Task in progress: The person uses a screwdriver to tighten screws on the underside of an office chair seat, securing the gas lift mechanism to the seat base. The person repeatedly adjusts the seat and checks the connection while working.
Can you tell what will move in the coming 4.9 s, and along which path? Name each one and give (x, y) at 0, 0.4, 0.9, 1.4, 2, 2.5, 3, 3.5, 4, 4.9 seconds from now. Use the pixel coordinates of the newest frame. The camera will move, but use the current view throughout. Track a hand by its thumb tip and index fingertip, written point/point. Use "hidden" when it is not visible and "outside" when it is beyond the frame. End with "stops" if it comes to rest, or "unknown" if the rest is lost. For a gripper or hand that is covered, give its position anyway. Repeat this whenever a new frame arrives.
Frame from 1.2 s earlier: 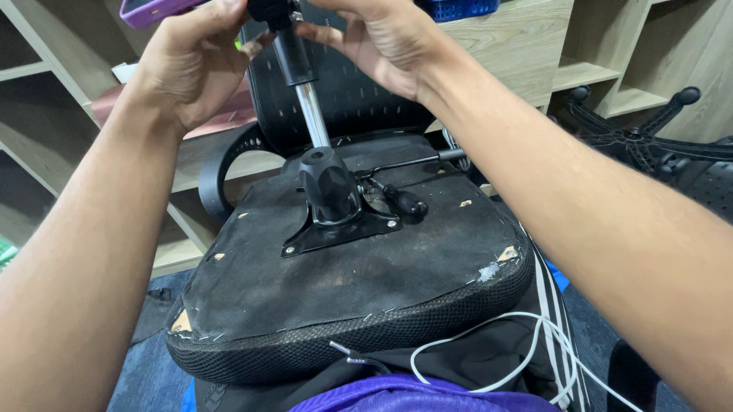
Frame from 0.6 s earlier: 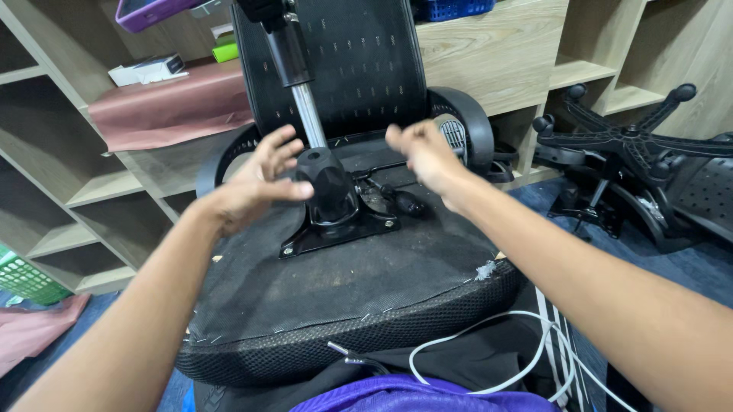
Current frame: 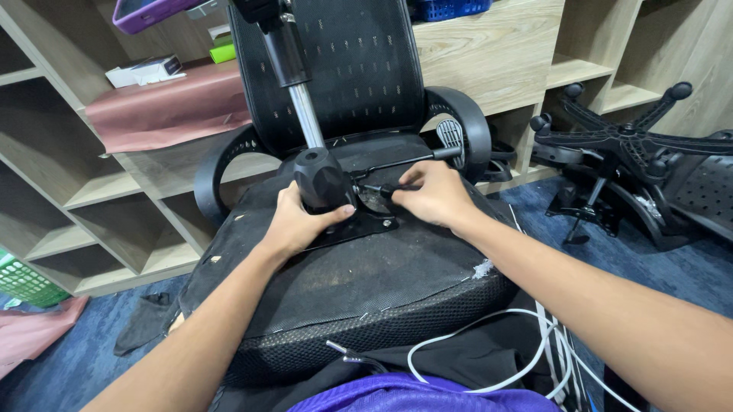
black-handled screwdriver: (396, 190) (420, 161) (390, 157) (367, 207) (385, 195) (391, 202) stops
phone in purple case: (153, 10) (153, 10) (153, 10) (153, 10) (153, 10) (159, 4) (158, 2) (149, 3) (147, 5) (170, 16)
left hand: (350, 214)/(328, 194) (352, 217)/(326, 191) (350, 217)/(324, 195) (347, 210)/(301, 151) (280, 93)/(262, 66) (248, 5)/outside (238, 5)/outside (241, 7)/outside (244, 5)/outside (236, 12)/(262, 5)
right hand: (397, 198)/(406, 181) (417, 146)/(436, 147) (377, 172)/(388, 140) (365, 216)/(360, 197) (377, 195)/(395, 174) unknown

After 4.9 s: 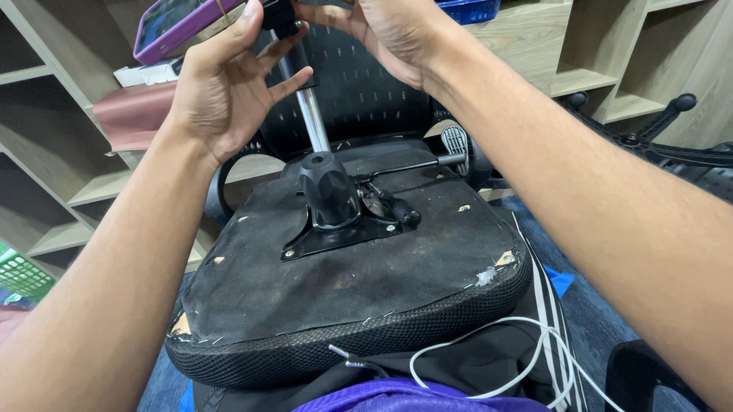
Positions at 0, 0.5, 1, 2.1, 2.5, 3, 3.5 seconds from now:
black-handled screwdriver: (397, 207) (397, 207) (397, 207) (397, 207) (400, 195) (427, 162) (422, 158)
left hand: (251, 22)/(275, 15) (153, 35)/(214, 0) (142, 45)/(212, 4) (343, 226)/(332, 180) (354, 222)/(327, 196) (352, 219)/(332, 195) (351, 218)/(333, 198)

